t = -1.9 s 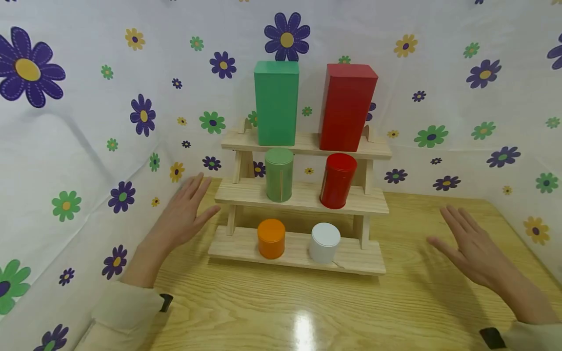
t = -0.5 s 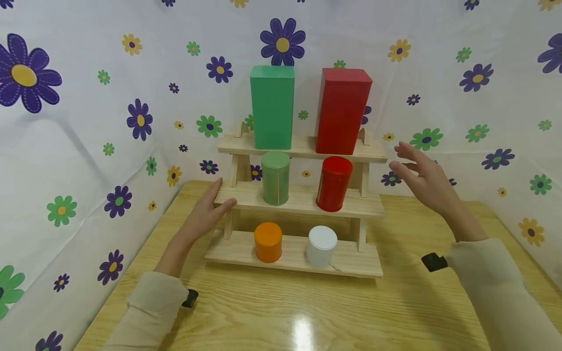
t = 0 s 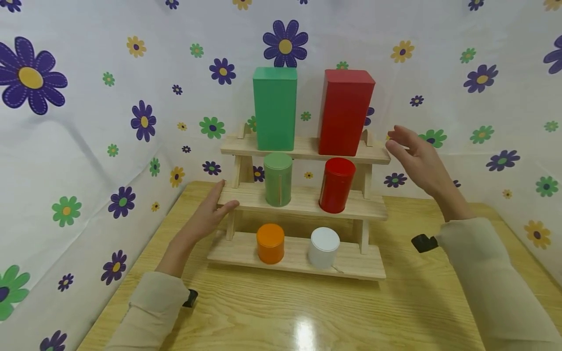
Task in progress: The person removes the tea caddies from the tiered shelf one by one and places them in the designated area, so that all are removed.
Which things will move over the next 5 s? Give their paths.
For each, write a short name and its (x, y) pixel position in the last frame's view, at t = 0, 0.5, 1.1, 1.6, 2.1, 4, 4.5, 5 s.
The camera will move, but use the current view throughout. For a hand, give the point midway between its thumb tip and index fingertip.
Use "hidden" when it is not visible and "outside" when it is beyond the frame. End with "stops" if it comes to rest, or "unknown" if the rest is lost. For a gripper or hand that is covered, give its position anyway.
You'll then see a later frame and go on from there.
red rectangular tea tin: (344, 112) (344, 112) (344, 113) (344, 113) (345, 114) hidden hidden (434, 140)
right hand: (388, 136) (376, 112) (361, 91) (355, 87) (354, 88) unknown

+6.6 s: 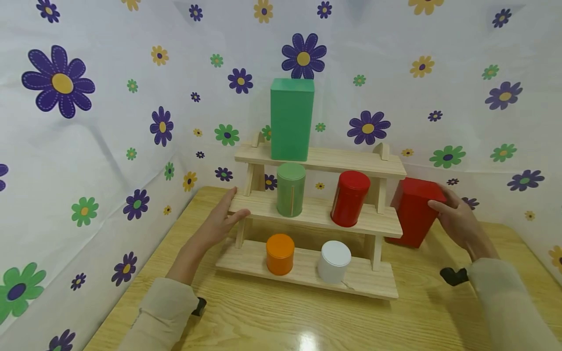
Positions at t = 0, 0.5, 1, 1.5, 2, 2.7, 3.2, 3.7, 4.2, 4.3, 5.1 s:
right hand: (426, 190) (424, 194) (444, 181) (455, 155) (459, 128) (406, 116) (366, 109) (332, 109) (313, 103) (310, 102) (308, 102)

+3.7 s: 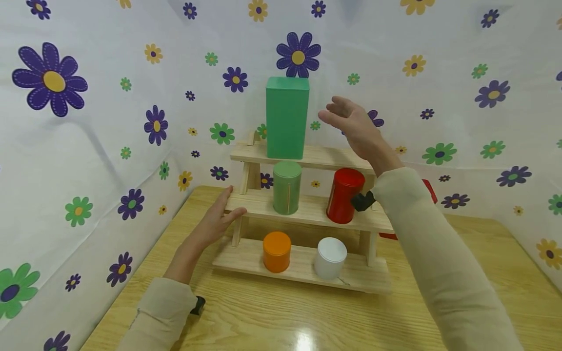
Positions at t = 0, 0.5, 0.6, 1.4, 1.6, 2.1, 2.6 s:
green rectangular tea tin: (286, 118) (286, 118) (286, 118) (289, 118) (304, 112) (342, 111) (376, 112)
right hand: (327, 108) (308, 102) (305, 101) (303, 100) (316, 94) (355, 93) (390, 93)

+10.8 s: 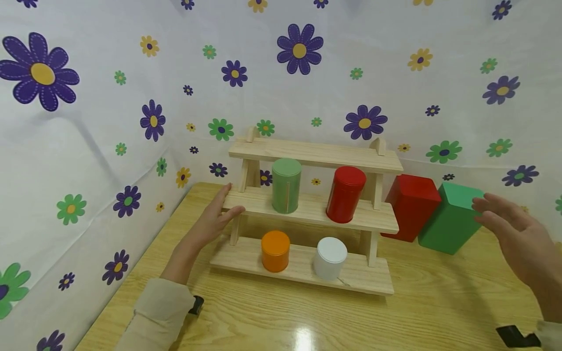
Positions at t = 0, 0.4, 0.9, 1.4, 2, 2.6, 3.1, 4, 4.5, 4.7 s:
red cylindrical tea tin: (346, 194) (346, 194) (346, 194) (346, 194) (346, 194) (347, 194) (346, 194) (374, 192) (399, 192) (411, 193)
right hand: (477, 204) (447, 205) (414, 203) (383, 196) (358, 191) (343, 188) (342, 187) (372, 185) (397, 184) (409, 184)

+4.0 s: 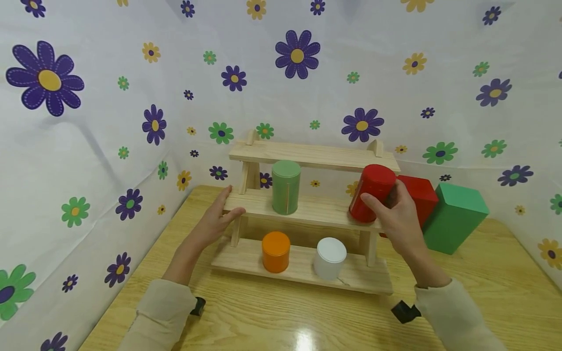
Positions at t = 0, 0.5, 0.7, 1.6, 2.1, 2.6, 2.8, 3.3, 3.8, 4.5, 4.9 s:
red cylindrical tea tin: (371, 193) (397, 193) (408, 193) (440, 200) (442, 206) (441, 210) (440, 212) (433, 221) (422, 229) (413, 236) (410, 238)
right hand: (369, 185) (394, 184) (405, 185) (435, 191) (436, 196) (436, 201) (435, 203) (430, 211) (421, 221) (412, 228) (409, 232)

